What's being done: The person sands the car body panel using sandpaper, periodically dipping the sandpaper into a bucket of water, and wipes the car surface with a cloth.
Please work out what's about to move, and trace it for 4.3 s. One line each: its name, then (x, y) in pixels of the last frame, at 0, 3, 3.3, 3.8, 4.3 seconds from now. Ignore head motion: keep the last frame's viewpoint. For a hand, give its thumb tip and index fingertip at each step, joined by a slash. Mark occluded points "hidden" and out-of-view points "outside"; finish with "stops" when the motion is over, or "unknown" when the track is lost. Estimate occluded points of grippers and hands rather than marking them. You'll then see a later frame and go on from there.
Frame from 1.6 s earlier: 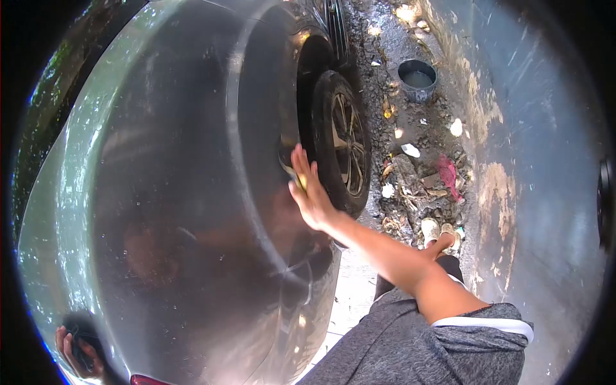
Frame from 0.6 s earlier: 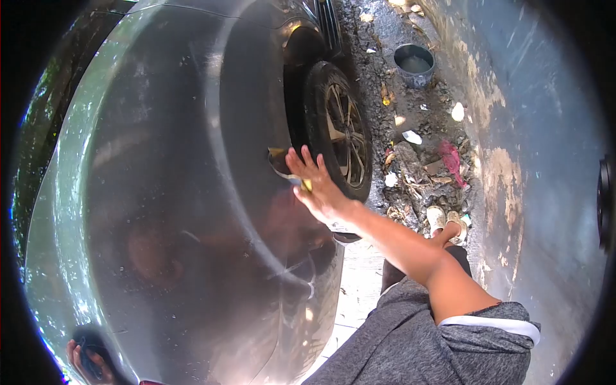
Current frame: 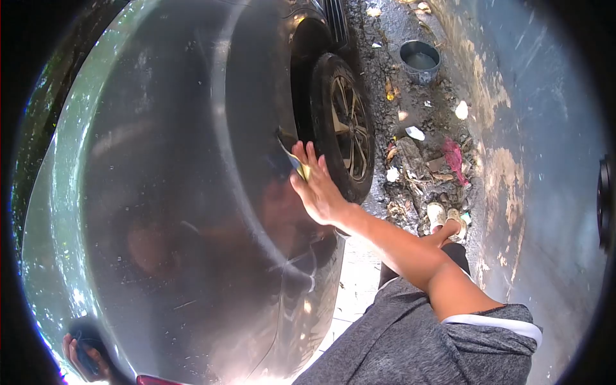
folded gray and yellow sandpaper: (298, 166) (284, 73) (291, 85) (289, 42) (289, 95)
left hand: (80, 344)/(70, 335) (76, 317)/(72, 327) (82, 314)/(75, 327) (79, 314)/(76, 329) (84, 339)/(71, 330)
right hand: (292, 179)/(298, 144) (276, 74)/(282, 58) (282, 94)/(287, 69) (275, 56)/(279, 36) (274, 97)/(281, 86)

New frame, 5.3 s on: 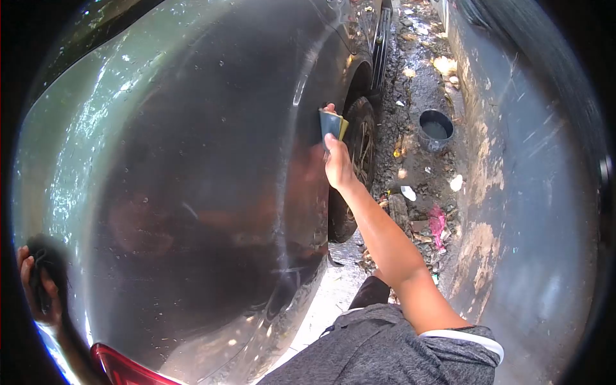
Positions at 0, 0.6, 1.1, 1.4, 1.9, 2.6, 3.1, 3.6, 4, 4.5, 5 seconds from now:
folded gray and yellow sandpaper: (333, 125) (318, 153) (311, 124) (314, 102) (303, 176) (299, 205) (308, 127) (322, 102) (322, 134) (316, 186) (312, 157)
right hand: (328, 132)/(318, 122) (303, 159)/(323, 120) (296, 123)/(311, 91) (305, 110)/(316, 75) (296, 178)/(303, 133) (289, 205)/(294, 164) (293, 134)/(306, 92) (312, 110)/(327, 82) (312, 135)/(327, 110) (308, 194)/(317, 152) (303, 162)/(318, 125)

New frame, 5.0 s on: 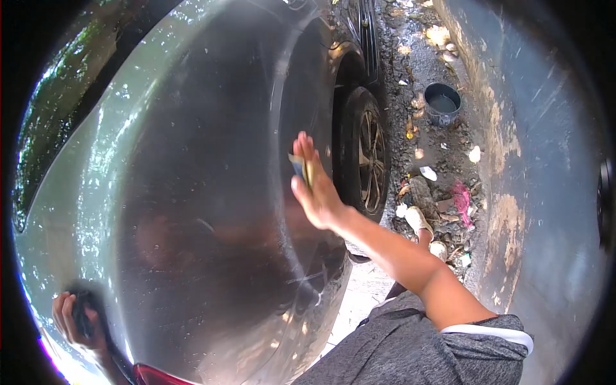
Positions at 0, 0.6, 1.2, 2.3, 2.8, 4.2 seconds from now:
folded gray and yellow sandpaper: (302, 170) (293, 182) (288, 199) (298, 252) (306, 173) (321, 180)
crumpled black cloth: (83, 319) (103, 125) (98, 328) (95, 327) stops
left hand: (82, 302)/(67, 292) (104, 120)/(96, 111) (93, 309)/(87, 308) (99, 319)/(80, 300) (88, 302)/(82, 299) (89, 302)/(84, 299)
right hand: (293, 177)/(302, 137) (284, 192)/(285, 152) (276, 203)/(270, 165) (288, 243)/(287, 210) (294, 181)/(305, 142) (313, 188)/(326, 150)

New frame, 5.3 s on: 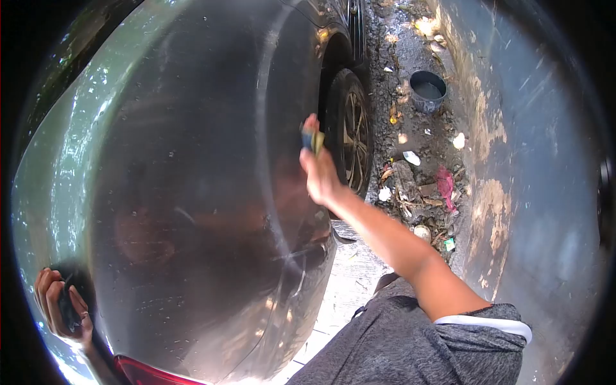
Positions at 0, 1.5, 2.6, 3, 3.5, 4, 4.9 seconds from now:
folded gray and yellow sandpaper: (312, 141) (313, 169) (308, 196) (300, 193) (289, 115) (283, 169) (283, 84)
left hand: (68, 288)/(56, 277) (64, 293)/(57, 281) (70, 303)/(52, 275) (71, 301)/(54, 279) (75, 301)/(55, 278) (67, 289)/(58, 283) (70, 290)/(59, 283)
right hand: (301, 148)/(310, 125) (307, 182)/(317, 148) (303, 201)/(313, 165) (292, 194)/(305, 156) (278, 123)/(292, 85) (270, 175)/(272, 132) (274, 91)/(275, 62)

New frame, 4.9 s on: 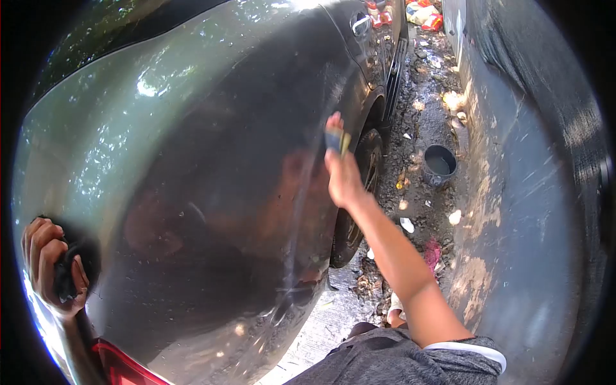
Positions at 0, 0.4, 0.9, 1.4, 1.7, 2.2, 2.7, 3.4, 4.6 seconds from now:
folded gray and yellow sandpaper: (337, 141) (342, 117) (333, 154) (326, 189) (333, 167) (335, 167) (348, 110) (340, 126) (349, 109)
left hand: (64, 254)/(55, 241) (69, 252)/(58, 249) (74, 254)/(57, 253) (73, 253)/(57, 255) (74, 254)/(57, 254) (74, 255)/(55, 255) (74, 255)/(57, 255) (74, 256)/(56, 256) (75, 254)/(60, 252)
right hand: (330, 145)/(335, 117) (327, 128)/(344, 103) (320, 156)/(337, 123) (314, 184)/(330, 149) (322, 173)/(332, 146) (318, 167)/(337, 133) (342, 118)/(337, 124) (333, 134)/(327, 136) (348, 104)/(340, 115)

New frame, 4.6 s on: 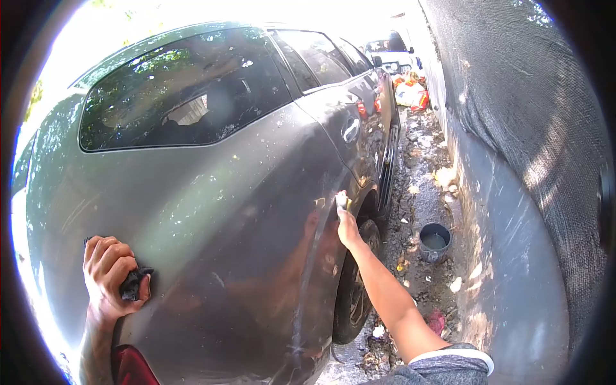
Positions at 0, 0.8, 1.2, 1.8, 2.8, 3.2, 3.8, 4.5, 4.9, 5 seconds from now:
folded gray and yellow sandpaper: (343, 206) (347, 205) (348, 212) (346, 208) (340, 239) (349, 226) (347, 243) (357, 229) (369, 229) (392, 262)
crumpled black cloth: (134, 283) (133, 284) (133, 284) (133, 285) (135, 285) (135, 283) (137, 283) (137, 282) (137, 280) (151, 272)
left hand: (140, 275)/(128, 268) (139, 274)/(127, 268) (138, 272)/(126, 264) (139, 274)/(128, 268) (143, 273)/(129, 267) (144, 271)/(129, 267) (143, 272)/(130, 266) (143, 272)/(130, 264) (143, 275)/(130, 266) (156, 268)/(143, 256)
right hand: (341, 202)/(336, 212) (340, 204)/(336, 205) (342, 213)/(335, 218) (342, 211)/(337, 221) (333, 241)/(335, 231) (344, 234)/(338, 234) (340, 245)/(342, 235) (348, 235)/(342, 233) (373, 227)/(369, 228) (398, 260)/(394, 259)

